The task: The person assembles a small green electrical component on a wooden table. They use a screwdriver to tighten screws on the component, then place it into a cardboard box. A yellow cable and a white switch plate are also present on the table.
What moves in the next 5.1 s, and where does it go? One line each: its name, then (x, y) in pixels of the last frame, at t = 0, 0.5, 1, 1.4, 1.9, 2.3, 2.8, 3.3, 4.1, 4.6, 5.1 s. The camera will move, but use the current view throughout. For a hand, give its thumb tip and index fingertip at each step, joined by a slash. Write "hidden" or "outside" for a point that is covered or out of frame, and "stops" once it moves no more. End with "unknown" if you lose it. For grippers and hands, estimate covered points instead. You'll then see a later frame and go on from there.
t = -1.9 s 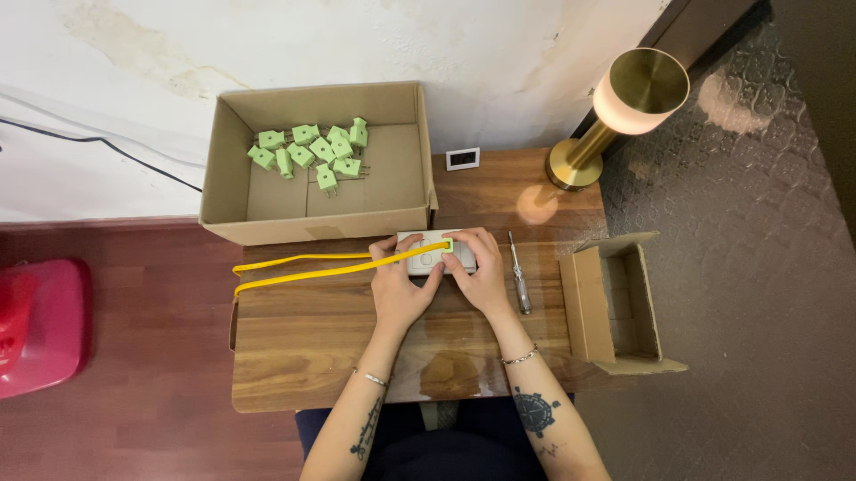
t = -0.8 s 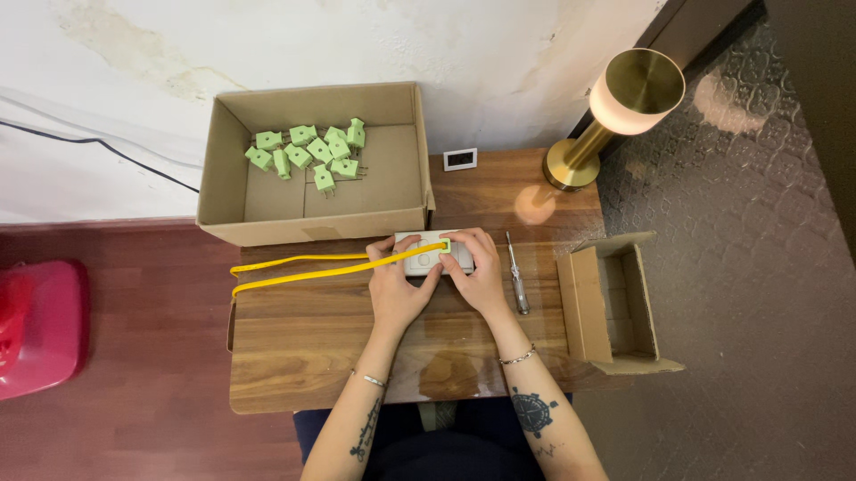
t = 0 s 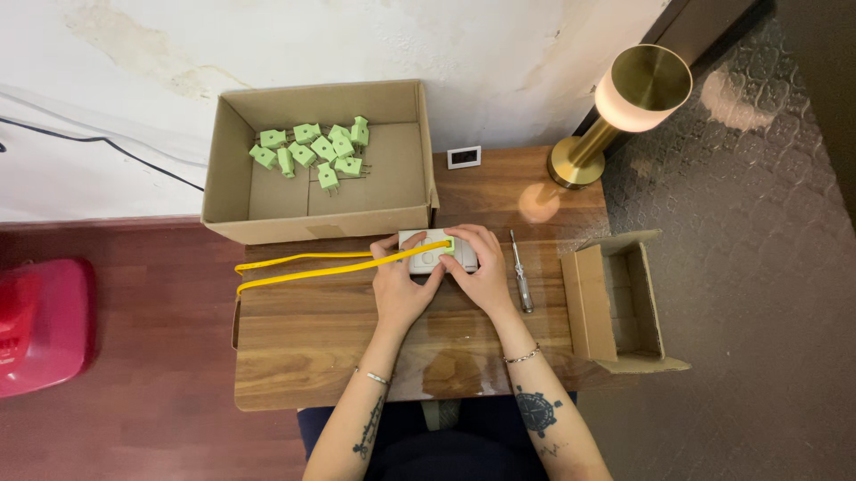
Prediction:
green plug body: (449, 244) (449, 245) (449, 246) (449, 246) (449, 246) (449, 247) (451, 246) (450, 250) (465, 282) (468, 309) (469, 304)
yellow cable: (342, 269) (341, 269) (340, 270) (339, 270) (339, 270) (339, 270) (340, 271) (341, 274) (342, 294) (342, 305) (341, 305)
left hand: (445, 266)/(425, 235) (443, 268)/(424, 234) (442, 267)/(424, 234) (444, 266)/(424, 234) (447, 264)/(424, 234) (447, 265)/(426, 234) (447, 266)/(425, 235) (445, 267)/(424, 235) (461, 320)/(460, 318) (465, 322)/(466, 298) (475, 315)/(466, 295)
right hand: (439, 256)/(445, 230) (440, 257)/(441, 233) (440, 258)/(441, 235) (441, 254)/(442, 235) (439, 255)/(439, 237) (442, 256)/(441, 238) (442, 255)/(441, 236) (444, 258)/(445, 237) (457, 292)/(466, 272) (473, 317)/(471, 306) (507, 300)/(520, 288)

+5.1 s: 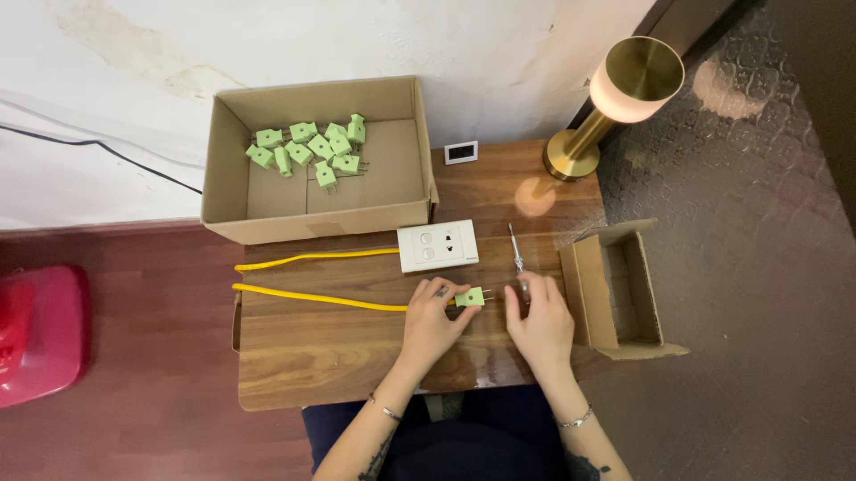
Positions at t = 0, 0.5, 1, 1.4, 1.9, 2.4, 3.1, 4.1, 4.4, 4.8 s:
clear-handled screwdriver: (519, 263) (516, 264) (508, 284) (497, 280) (488, 278) (477, 282) (478, 285) (479, 290) (475, 286) (475, 294)
right hand: (508, 291)/(520, 279) (514, 279)/(531, 284) (506, 278)/(515, 277) (487, 279)/(499, 275) (474, 281)/(487, 276) (470, 289)/(471, 284) (472, 293)/(473, 280) (472, 296)/(472, 287) (481, 290)/(460, 275) (465, 300)/(465, 288)

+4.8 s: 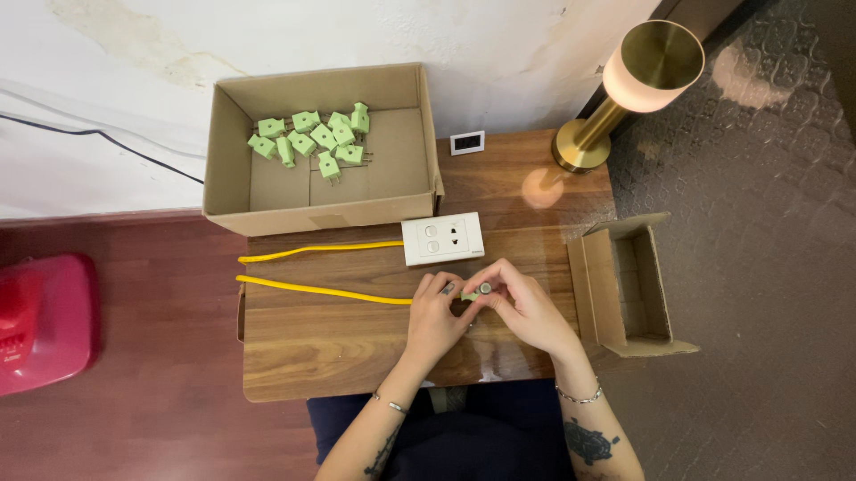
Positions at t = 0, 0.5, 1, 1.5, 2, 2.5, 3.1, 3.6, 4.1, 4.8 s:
right hand: (471, 294)/(471, 282) (472, 304)/(474, 276) (485, 285)/(469, 281) (472, 303)/(476, 291) (476, 300)/(468, 268) (477, 297)/(478, 290) (473, 295)/(476, 282) (490, 282)/(470, 262) (472, 292)/(482, 281) (472, 301)/(473, 271)

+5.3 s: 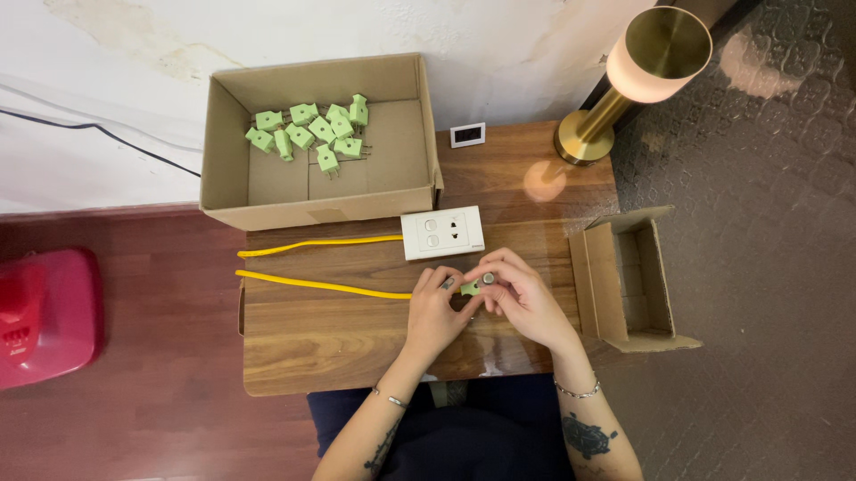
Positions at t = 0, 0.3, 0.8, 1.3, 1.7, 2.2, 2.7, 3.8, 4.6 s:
clear-handled screwdriver: (486, 279) (484, 283) (491, 285) (482, 278) (488, 290) (486, 277) (485, 281) (532, 250) (525, 241)
right hand: (482, 283)/(467, 276) (471, 300)/(470, 259) (471, 295)/(483, 281) (481, 286)/(466, 267) (468, 301)/(478, 282) (488, 281)/(472, 268) (475, 287)/(474, 274) (530, 260)/(534, 254) (501, 281)/(489, 272)

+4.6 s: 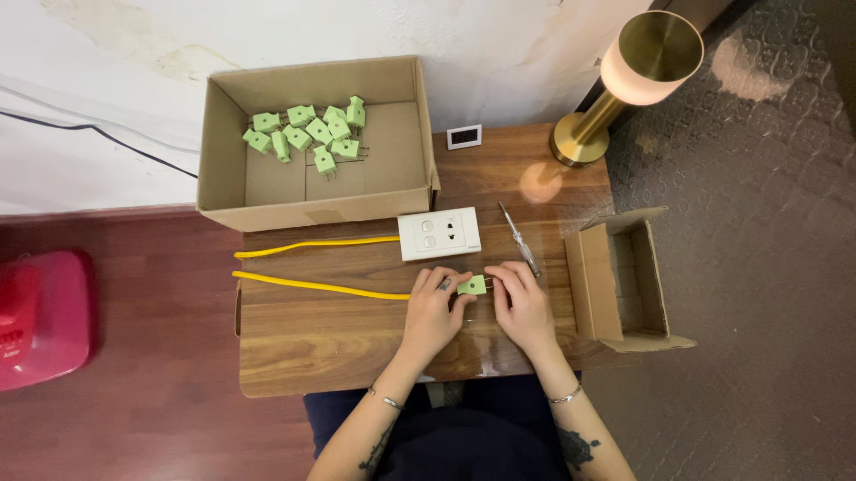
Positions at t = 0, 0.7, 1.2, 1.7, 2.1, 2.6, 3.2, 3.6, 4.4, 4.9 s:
green plug cover: hidden hidden (471, 297) (470, 297) (471, 299) (471, 299) (486, 272) (481, 274) (479, 276) (484, 268)
left hand: (474, 294)/(470, 277) (472, 300)/(470, 281) (470, 310)/(471, 287) (456, 310)/(452, 294) (448, 307)/(451, 301) stops
right hand: (497, 281)/(485, 272) (503, 275)/(491, 267) (476, 301)/(478, 286) (471, 304)/(475, 288) (472, 312)/(473, 289) (471, 311)/(471, 289) (487, 281)/(490, 261) (491, 279)/(481, 265) stops

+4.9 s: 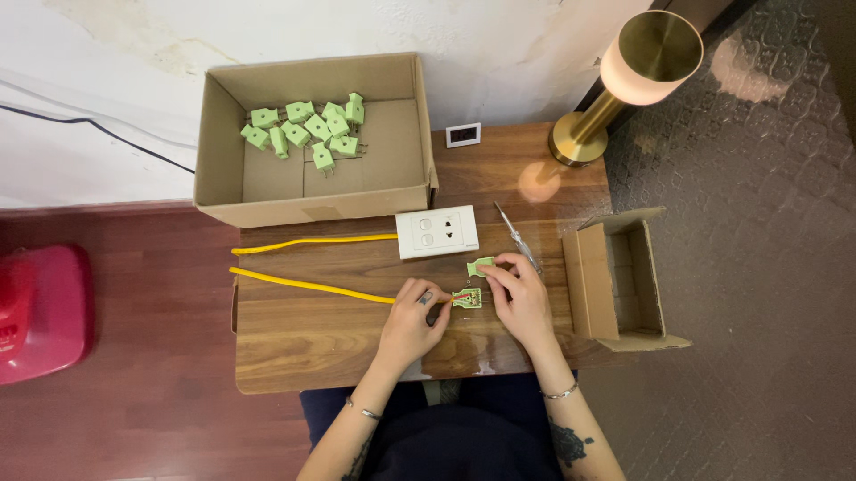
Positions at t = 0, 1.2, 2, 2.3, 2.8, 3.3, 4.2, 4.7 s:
right hand: (490, 277)/(479, 269) (489, 294)/(488, 293) (497, 286)/(496, 283) (492, 293)/(491, 290) (486, 309)/(488, 304) (486, 307)/(487, 304) (489, 299)/(488, 291) (480, 308)/(480, 292)

